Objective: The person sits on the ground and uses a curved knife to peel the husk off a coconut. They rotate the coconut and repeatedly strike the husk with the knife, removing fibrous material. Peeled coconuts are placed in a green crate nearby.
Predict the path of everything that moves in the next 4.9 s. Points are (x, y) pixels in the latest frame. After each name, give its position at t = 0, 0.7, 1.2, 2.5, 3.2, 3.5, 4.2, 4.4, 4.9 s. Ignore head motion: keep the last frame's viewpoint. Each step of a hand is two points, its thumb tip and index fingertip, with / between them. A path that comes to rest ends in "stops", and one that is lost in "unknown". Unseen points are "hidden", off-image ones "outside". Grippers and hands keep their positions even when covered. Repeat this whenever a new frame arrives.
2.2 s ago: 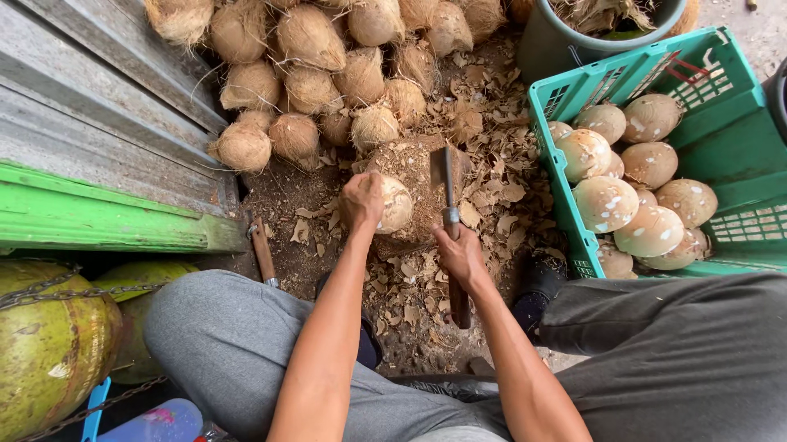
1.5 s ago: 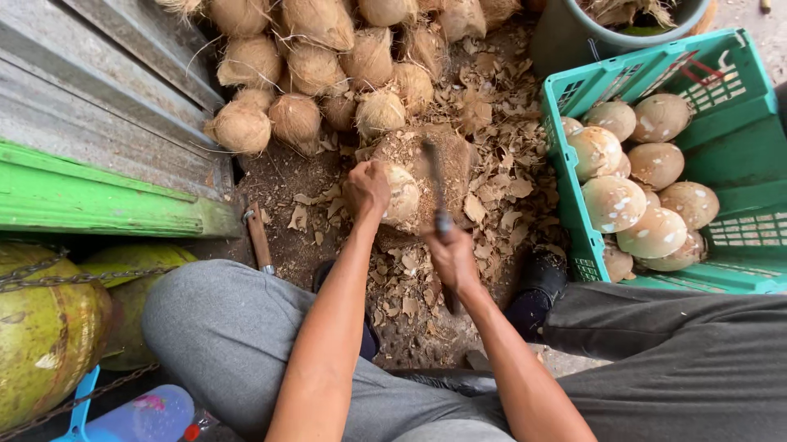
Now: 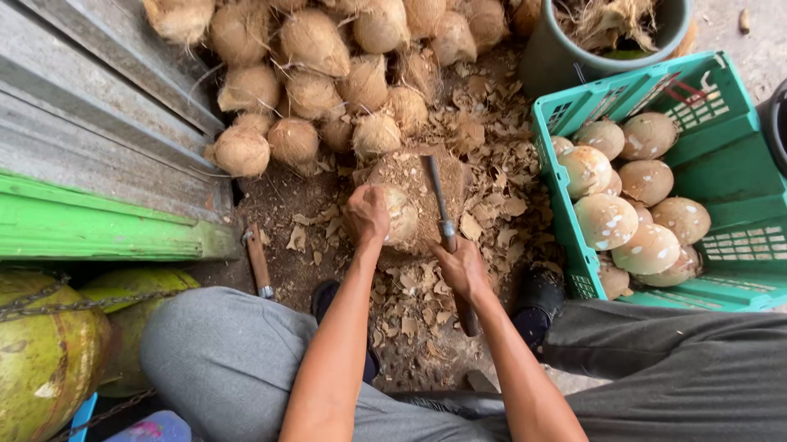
left hand: (373, 181)/(382, 192) (380, 180)/(384, 193) (391, 180)/(384, 189) (394, 192)/(371, 198) stops
right hand: (435, 238)/(451, 255) (433, 236)/(444, 258) (430, 238)/(444, 256) (429, 247)/(435, 261) (431, 239)/(438, 258) (426, 247)/(437, 265) (433, 251)/(441, 262) (435, 238)/(444, 258) (432, 243)/(448, 259)

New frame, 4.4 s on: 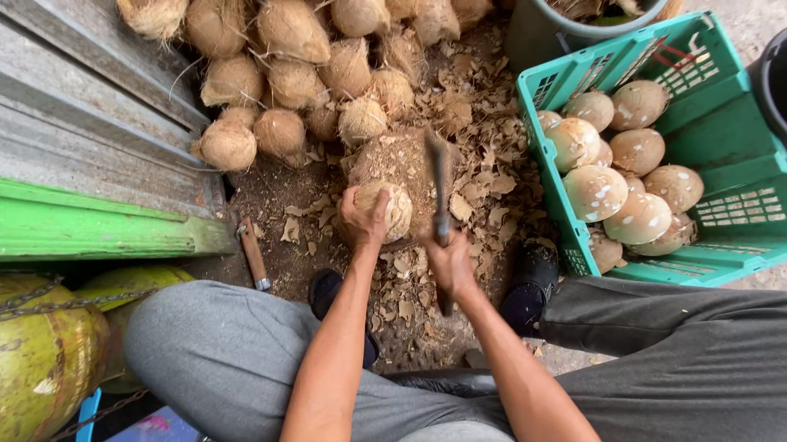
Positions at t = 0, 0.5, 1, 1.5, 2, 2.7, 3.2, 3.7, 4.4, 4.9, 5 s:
long knife with dark wooden handle: (441, 225) (437, 226) (430, 242) (455, 217) (429, 233) (427, 227) (444, 232) (434, 226) (439, 231) (478, 209) (465, 214)
left hand: (381, 192)/(364, 195) (382, 192)/(364, 188) (382, 194)/(359, 191) (389, 209)/(358, 186) (368, 178)/(353, 192) (380, 184)/(360, 192) (379, 194)/(362, 189) (385, 191)/(359, 187) (379, 195)/(355, 180) (368, 185)/(363, 194) (369, 181)/(365, 196)
right hand: (423, 232)/(434, 251) (421, 237)/(438, 252) (418, 257)/(429, 266) (439, 230)/(450, 244) (418, 242)/(429, 254) (421, 231)/(428, 248) (429, 247)/(447, 258) (419, 226)/(433, 244) (431, 251)/(432, 252) (466, 219)/(473, 230) (450, 220)/(459, 234)

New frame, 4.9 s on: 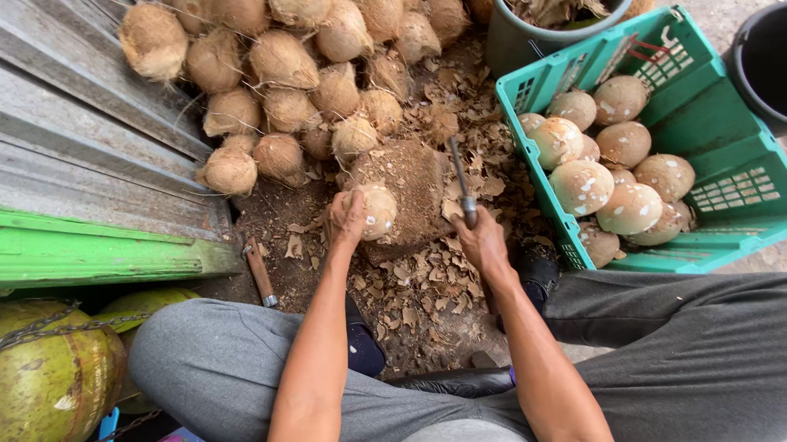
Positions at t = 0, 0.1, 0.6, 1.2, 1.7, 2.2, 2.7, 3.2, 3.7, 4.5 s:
pale partly peeled coconut: (370, 211) (373, 207) (378, 199) (380, 204) (383, 197) (390, 203) stops
long knife with dark wooden handle: (469, 207) (456, 213) (411, 235) (438, 230) (429, 224) (431, 232) (423, 229) (427, 228) (446, 214) (446, 226)
left hand: (359, 191)/(357, 200) (360, 187)/(358, 202) (361, 176)/(361, 198) (363, 178)/(356, 192) (372, 176)/(357, 189) (383, 177)/(357, 181) (390, 183)/(369, 192) (391, 184)/(367, 189) (392, 179)/(369, 182) (390, 179)/(368, 191)
right hand: (457, 218)/(466, 229) (440, 220)/(451, 233) (412, 242)/(420, 251) (427, 236)/(432, 248) (418, 227)/(433, 249) (417, 235)/(431, 254) (415, 234)/(426, 249) (418, 232)/(430, 249) (429, 226)/(439, 244) (429, 236)/(439, 251)

